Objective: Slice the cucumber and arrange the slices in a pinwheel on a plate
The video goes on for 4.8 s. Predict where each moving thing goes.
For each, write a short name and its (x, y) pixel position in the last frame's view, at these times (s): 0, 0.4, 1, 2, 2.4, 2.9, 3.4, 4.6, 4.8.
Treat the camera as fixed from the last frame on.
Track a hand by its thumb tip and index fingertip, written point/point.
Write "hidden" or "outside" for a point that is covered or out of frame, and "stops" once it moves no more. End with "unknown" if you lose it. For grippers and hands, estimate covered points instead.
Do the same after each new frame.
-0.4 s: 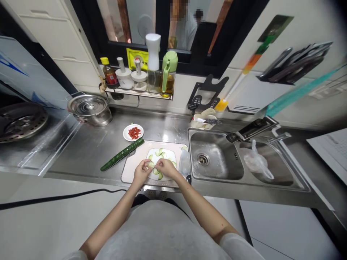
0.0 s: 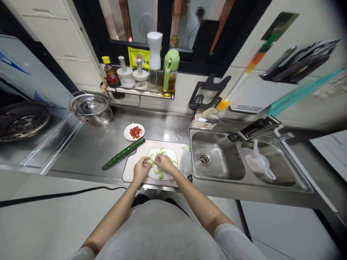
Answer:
left hand: (150, 164)/(149, 159) (149, 162)/(149, 158) (149, 161)/(150, 158) (150, 161)/(150, 159) (149, 160)/(149, 159) (142, 154)/(142, 154) (133, 154)/(133, 154) (133, 132)/(136, 133) (133, 132)/(133, 133)
right hand: (154, 161)/(155, 161) (153, 160)/(154, 159) (154, 159)/(155, 159) (154, 159)/(155, 159) (158, 154)/(157, 155) (181, 151)/(179, 151) (192, 162)/(191, 162) (189, 161)/(188, 163) (189, 161)/(188, 163)

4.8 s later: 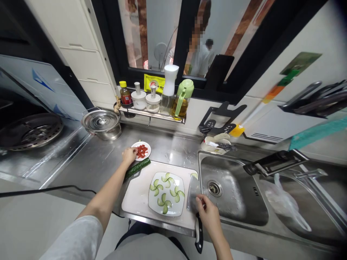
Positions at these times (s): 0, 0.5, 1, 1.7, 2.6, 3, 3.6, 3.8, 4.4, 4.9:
small red chili piece: hidden (135, 152) (136, 153) (145, 156) (169, 178) (174, 176) (168, 179) stops
left hand: (137, 151)/(138, 152) (138, 149)/(137, 150) (136, 151)/(136, 151) (148, 155)/(147, 156) (169, 178)/(167, 176) (161, 170)/(159, 167) (163, 176)/(164, 176) stops
right hand: (197, 197)/(195, 198) (193, 195)/(191, 196) (192, 196)/(190, 196) (184, 188)/(181, 188) (171, 178)/(169, 180) (175, 176)/(173, 176) (170, 179)/(168, 180) stops

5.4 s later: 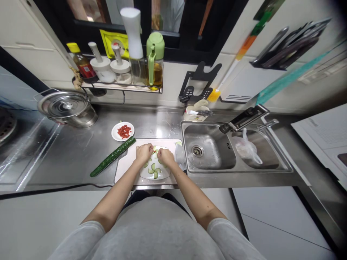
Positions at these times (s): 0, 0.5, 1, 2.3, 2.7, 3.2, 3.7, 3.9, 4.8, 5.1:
small red chili piece: hidden hidden (155, 170) (167, 161) (165, 161) stops
left hand: (152, 149)/(153, 149) (148, 149)/(147, 149) (157, 173)/(154, 167) (160, 162)/(159, 160) (160, 158)/(160, 157) stops
right hand: (159, 154)/(159, 154) (164, 151)/(164, 152) (158, 175)/(155, 172) (168, 162)/(167, 164) stops

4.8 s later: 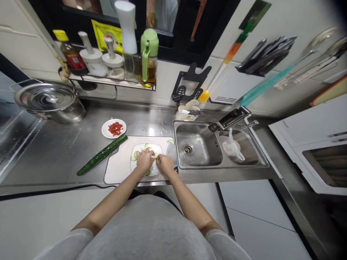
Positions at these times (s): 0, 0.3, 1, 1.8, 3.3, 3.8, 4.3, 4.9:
small red chili piece: hidden hidden hidden hidden hidden hidden (119, 126) (134, 141)
left hand: (153, 157)/(154, 156) (153, 157)/(154, 156) (155, 155)/(154, 155) (155, 155)/(154, 155) (107, 133)/(107, 133) (116, 127)/(118, 126) (119, 125)/(120, 128) (134, 141)/(134, 142)
right hand: (158, 159)/(158, 160) (158, 159)/(157, 159) (159, 158)/(158, 158) (160, 157)/(159, 157) (175, 152)/(175, 153) (174, 153)/(173, 154) (175, 153)/(174, 155) (155, 151)/(154, 152)

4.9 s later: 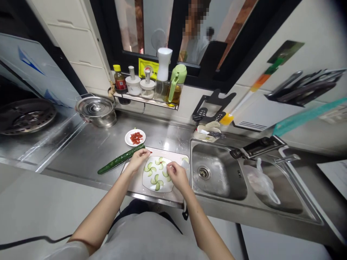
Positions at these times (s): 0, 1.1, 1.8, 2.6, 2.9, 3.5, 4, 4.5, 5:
small red chili piece: (151, 152) (158, 179) stops
left hand: (151, 153)/(150, 154) (154, 178)/(154, 176) (154, 180)/(154, 179) (155, 179)/(155, 179) (153, 176)/(153, 176) (143, 157)/(142, 157) (129, 143)/(129, 143) (135, 142)/(132, 143) (136, 142)/(136, 143)
right hand: (168, 167)/(167, 168) (159, 180)/(159, 181) (158, 181)/(158, 183) (160, 180)/(160, 180) (163, 179)/(162, 179) (168, 175)/(167, 177) (170, 174)/(169, 176) stops

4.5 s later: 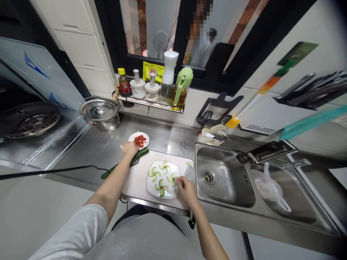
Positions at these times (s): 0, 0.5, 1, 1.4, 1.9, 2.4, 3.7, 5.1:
small red chili piece: hidden (139, 146) (155, 163) (158, 166) (156, 168) (153, 171) (154, 173) (154, 174)
left hand: (139, 146)/(135, 147) (140, 146)/(139, 147) (155, 162)/(155, 164) (158, 166)/(157, 169) (153, 166)/(152, 167) (150, 170)/(150, 169) (152, 172)/(151, 172) (140, 176)/(139, 170)
right hand: (177, 181)/(176, 183) (177, 181)/(176, 183) (164, 168)/(162, 167) (161, 168)/(160, 168) (158, 168)/(158, 169) (155, 172)/(155, 173) (156, 173)/(155, 173) (187, 181)/(185, 180)

